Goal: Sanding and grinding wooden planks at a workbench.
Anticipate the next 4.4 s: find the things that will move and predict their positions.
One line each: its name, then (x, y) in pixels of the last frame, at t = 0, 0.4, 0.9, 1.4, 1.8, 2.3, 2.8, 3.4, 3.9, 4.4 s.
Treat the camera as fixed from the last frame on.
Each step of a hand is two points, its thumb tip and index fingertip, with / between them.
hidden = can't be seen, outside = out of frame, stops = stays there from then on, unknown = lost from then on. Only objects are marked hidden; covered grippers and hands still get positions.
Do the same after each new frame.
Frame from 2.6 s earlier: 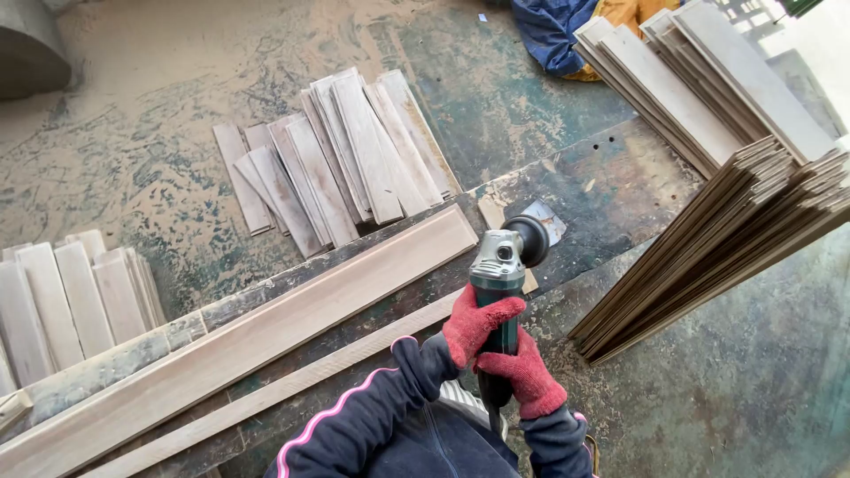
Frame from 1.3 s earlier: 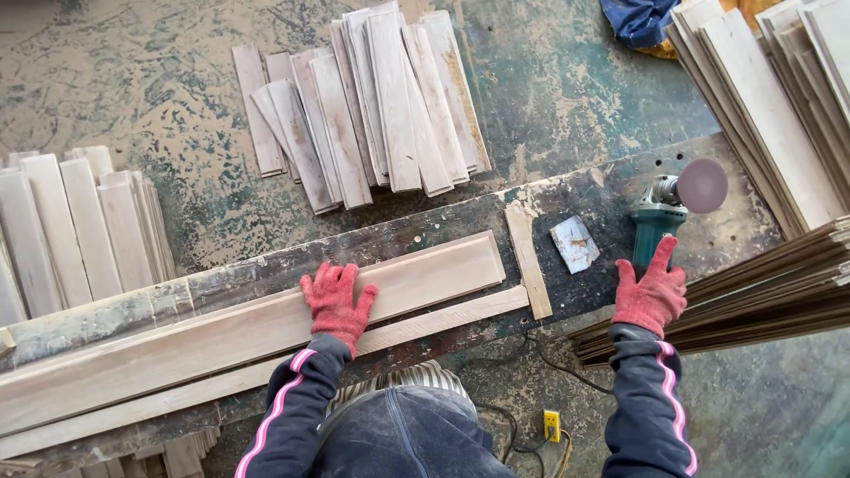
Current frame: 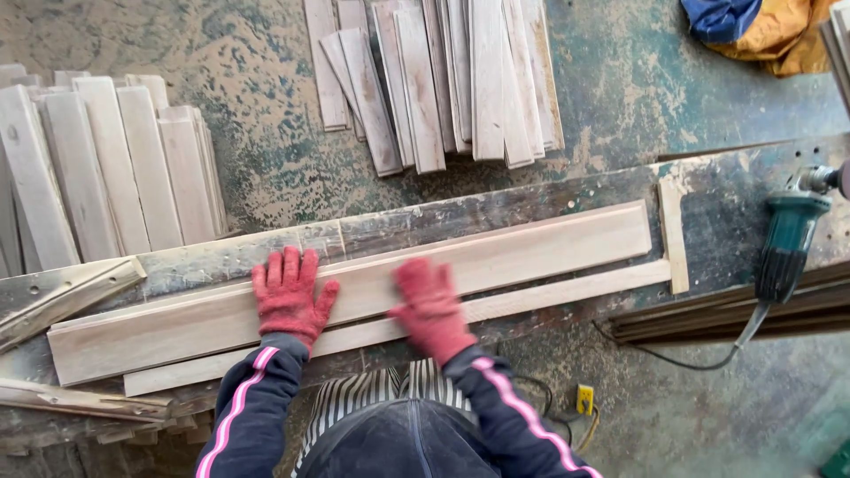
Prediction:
small grey sandpaper piece: hidden hidden (501, 233) (505, 253) (509, 268) (514, 287) (583, 255) (577, 245) (542, 258) (540, 257)
long wide pale wooden plank: (359, 289) (335, 286) (347, 283) (354, 282) (354, 283) (352, 285) (349, 285) (342, 287) (334, 290) (331, 290)
right hand: (384, 313)/(394, 269) (387, 301)/(404, 254) (462, 269)/(485, 227) (454, 305)/(475, 264) (494, 298)/(508, 263) (508, 303)/(510, 277) (570, 268)/(582, 244) (565, 256)/(579, 235) (529, 277)/(536, 249) (508, 282)/(517, 253)

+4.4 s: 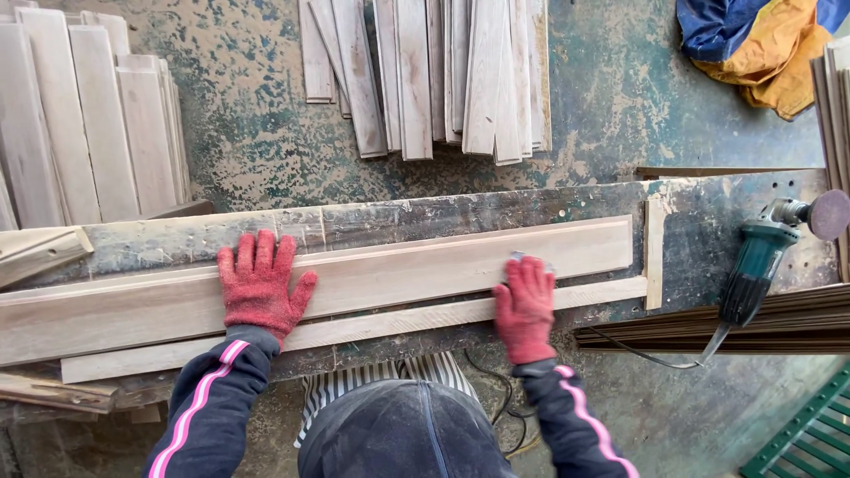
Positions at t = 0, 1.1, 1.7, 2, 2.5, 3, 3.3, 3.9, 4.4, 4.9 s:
small grey sandpaper piece: (529, 263) (451, 266) (392, 267) (614, 228) (619, 224) (626, 252) (625, 251) (617, 263) (600, 268) (579, 273)
long wide pale wooden plank: (312, 284) (312, 287) (315, 283) (323, 282) (329, 278) (329, 280) (330, 278) (325, 283) (330, 278) (333, 281)
right hand: (494, 285)/(506, 256) (419, 294)/(425, 264) (361, 317)/(367, 274) (581, 237)/(601, 219) (595, 230)/(616, 215) (605, 251)/(627, 245) (601, 249)/(625, 244) (594, 254)/(624, 256) (570, 260)/(606, 261) (541, 272)/(579, 268)

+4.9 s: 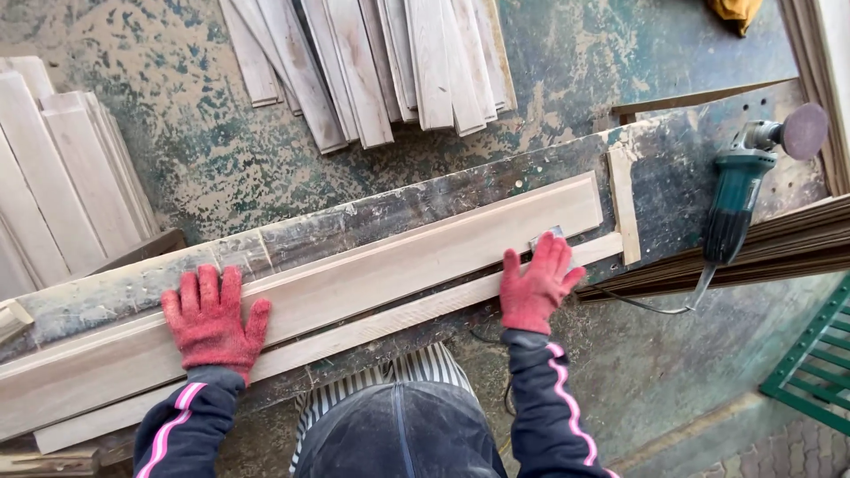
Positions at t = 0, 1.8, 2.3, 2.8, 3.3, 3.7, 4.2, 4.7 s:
small grey sandpaper piece: (547, 239) (583, 175) (584, 182) (515, 246) (470, 266) (484, 260) (477, 264) (513, 239)
right hand: (507, 246)/(549, 232) (548, 194)/(573, 169) (549, 200)/(571, 181) (479, 273)/(489, 246) (445, 294)/(447, 267) (466, 281)/(466, 256) (455, 284)/(455, 259) (486, 262)/(488, 243)

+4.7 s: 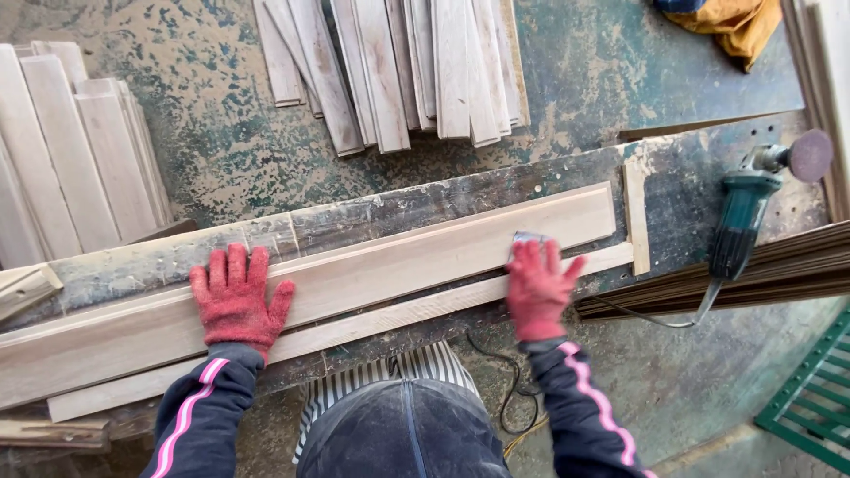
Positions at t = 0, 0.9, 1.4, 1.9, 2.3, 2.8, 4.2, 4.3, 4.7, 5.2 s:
small grey sandpaper piece: (530, 243) (552, 231) (469, 248) (518, 233) (513, 235) (478, 230) (599, 217) (535, 240) (590, 226) (544, 248)
right hand: (503, 264)/(506, 246) (532, 251)/(537, 233) (452, 271)/(450, 254) (498, 250)/(498, 233) (489, 255)/(489, 239) (464, 251)/(461, 235) (566, 231)/(570, 235) (511, 253)/(517, 254) (560, 243)/(573, 229) (527, 261)/(536, 245)

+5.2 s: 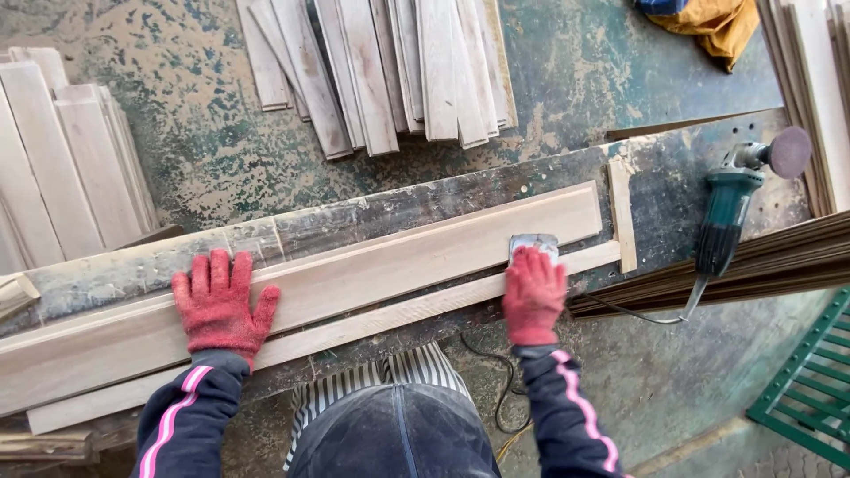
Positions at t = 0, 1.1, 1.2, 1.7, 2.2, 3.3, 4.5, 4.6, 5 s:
small grey sandpaper piece: (533, 248) (561, 221) (525, 239) (544, 233) (591, 219) (601, 193) (599, 199) (598, 207) (569, 215)
right hand: (516, 262)/(524, 245) (550, 238)/(561, 225) (517, 255)/(532, 241) (541, 237)/(543, 260) (577, 228)/(582, 242) (578, 204)/(580, 218) (584, 212)/(593, 218) (585, 218)/(595, 222) (558, 232)/(571, 218)

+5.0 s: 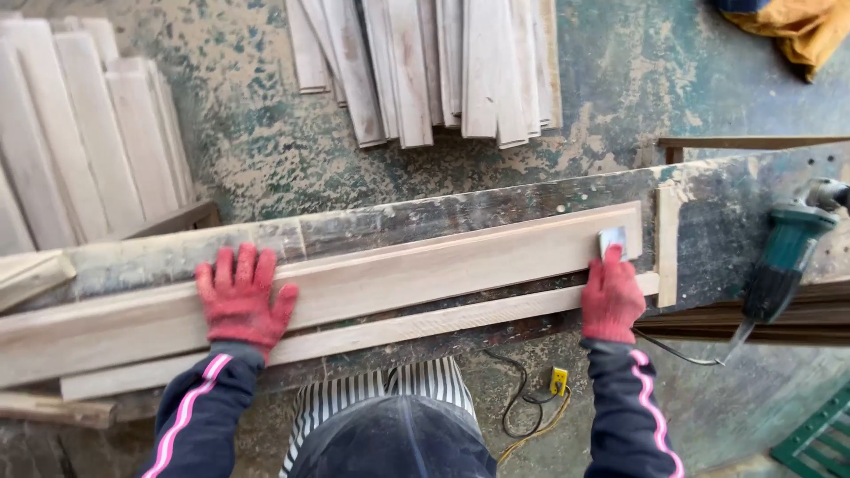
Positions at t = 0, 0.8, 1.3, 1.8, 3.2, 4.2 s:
small grey sandpaper piece: (611, 242) (332, 290) (395, 289) (391, 285) (397, 270) (236, 293)
long wide pale wooden plank: (325, 289) (302, 298) (236, 324) (240, 319) (253, 321) (242, 321)
left hand: (299, 291)/(274, 253) (114, 330)/(78, 301) (87, 339)/(34, 313) (82, 339)/(34, 310) (86, 342)/(42, 313) (79, 342)/(33, 313)
right hand: (596, 258)/(613, 245) (335, 303)/(328, 292) (375, 302)/(380, 291) (373, 299)/(380, 290) (384, 283)/(384, 275) (235, 332)/(238, 298)

